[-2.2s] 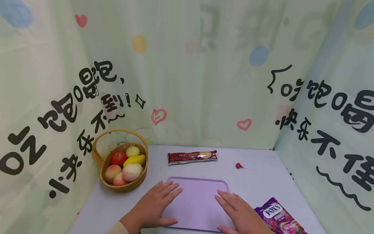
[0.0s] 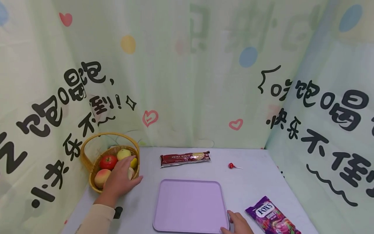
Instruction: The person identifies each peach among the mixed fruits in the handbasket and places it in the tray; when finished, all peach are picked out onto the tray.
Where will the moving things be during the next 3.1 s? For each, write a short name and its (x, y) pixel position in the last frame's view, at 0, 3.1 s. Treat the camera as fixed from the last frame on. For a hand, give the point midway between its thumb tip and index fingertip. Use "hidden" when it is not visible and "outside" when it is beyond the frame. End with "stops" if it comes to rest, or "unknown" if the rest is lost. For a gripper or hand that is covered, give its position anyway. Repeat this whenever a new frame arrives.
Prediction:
left hand: (146, 166) (141, 173)

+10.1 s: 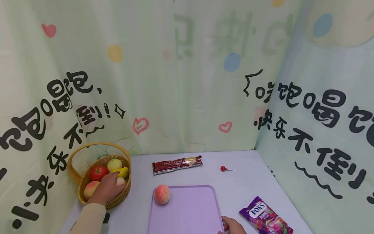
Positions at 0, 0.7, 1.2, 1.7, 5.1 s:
pink and cream peach: (120, 183) (119, 184) (119, 184) (119, 181) (157, 176)
left hand: (129, 177) (128, 180) (128, 182) (128, 180) (166, 174)

